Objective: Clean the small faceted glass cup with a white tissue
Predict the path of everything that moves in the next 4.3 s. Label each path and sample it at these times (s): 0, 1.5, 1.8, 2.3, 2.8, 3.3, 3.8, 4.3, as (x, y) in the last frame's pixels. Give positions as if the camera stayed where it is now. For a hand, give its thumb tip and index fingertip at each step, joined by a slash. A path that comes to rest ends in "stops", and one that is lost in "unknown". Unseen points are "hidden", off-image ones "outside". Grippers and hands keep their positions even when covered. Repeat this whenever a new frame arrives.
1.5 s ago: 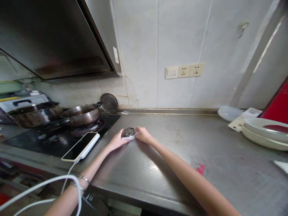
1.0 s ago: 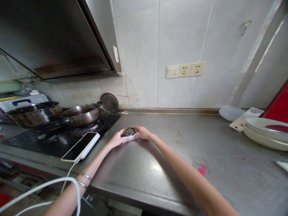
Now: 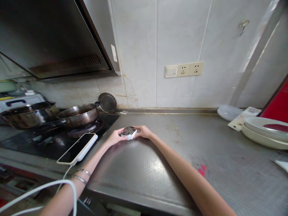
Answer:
small faceted glass cup: (129, 131) (172, 137) (172, 138) (172, 138) (172, 138) (172, 138) (174, 140) (174, 140)
small white tissue: (130, 136) (172, 141) (173, 141) (172, 142) (172, 142) (173, 143) (172, 140) (175, 134)
left hand: (128, 139)/(129, 130) (170, 145)/(171, 133) (170, 145)/(171, 133) (170, 145)/(171, 134) (171, 145)/(171, 133) (170, 147)/(164, 129) (164, 126)/(163, 121) (176, 134)/(175, 132)
right hand: (133, 138)/(130, 128) (176, 144)/(171, 131) (176, 144)/(171, 131) (177, 144)/(171, 132) (176, 145)/(172, 132) (179, 144)/(177, 136) (181, 137)/(182, 139) (178, 131)/(175, 132)

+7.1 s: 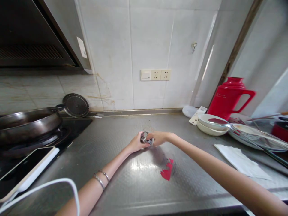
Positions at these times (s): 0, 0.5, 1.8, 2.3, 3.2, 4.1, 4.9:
right hand: (152, 146)/(148, 146) (151, 145)/(145, 141) (151, 145)/(144, 143) (151, 145)/(146, 144) (148, 145)/(143, 142) stops

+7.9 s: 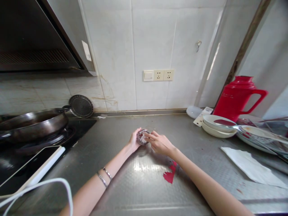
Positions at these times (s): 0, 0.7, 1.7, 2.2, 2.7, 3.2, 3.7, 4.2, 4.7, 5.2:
right hand: (152, 144)/(145, 142) (151, 143)/(142, 137) (148, 146)/(146, 146) (152, 141)/(146, 140) (143, 144)/(142, 140) (152, 142)/(147, 143) (150, 145)/(144, 141) (142, 144)/(143, 144) (151, 144)/(145, 143) (152, 142)/(147, 141)

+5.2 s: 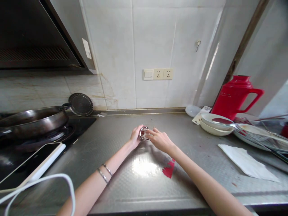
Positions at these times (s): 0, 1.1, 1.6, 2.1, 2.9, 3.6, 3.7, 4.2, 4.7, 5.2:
right hand: (152, 139)/(146, 139) (147, 143)/(145, 143) (145, 145)/(142, 142) (146, 141)/(142, 136) (153, 140)/(145, 140) (145, 142)/(145, 141) (146, 142)/(145, 139) (152, 142)/(148, 142) (144, 142)/(145, 142) (148, 144)/(143, 141)

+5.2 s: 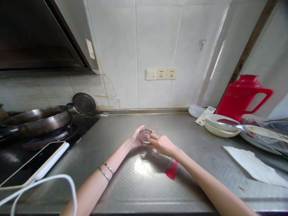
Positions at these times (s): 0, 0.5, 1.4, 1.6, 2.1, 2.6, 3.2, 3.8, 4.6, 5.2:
right hand: (150, 144)/(146, 141) (146, 143)/(144, 139) (152, 144)/(147, 141) (148, 146)/(145, 140) (150, 143)/(146, 140) (154, 143)/(147, 139) (149, 141)/(148, 140) (154, 140)/(151, 141) (146, 142)/(145, 140) (155, 142)/(150, 142)

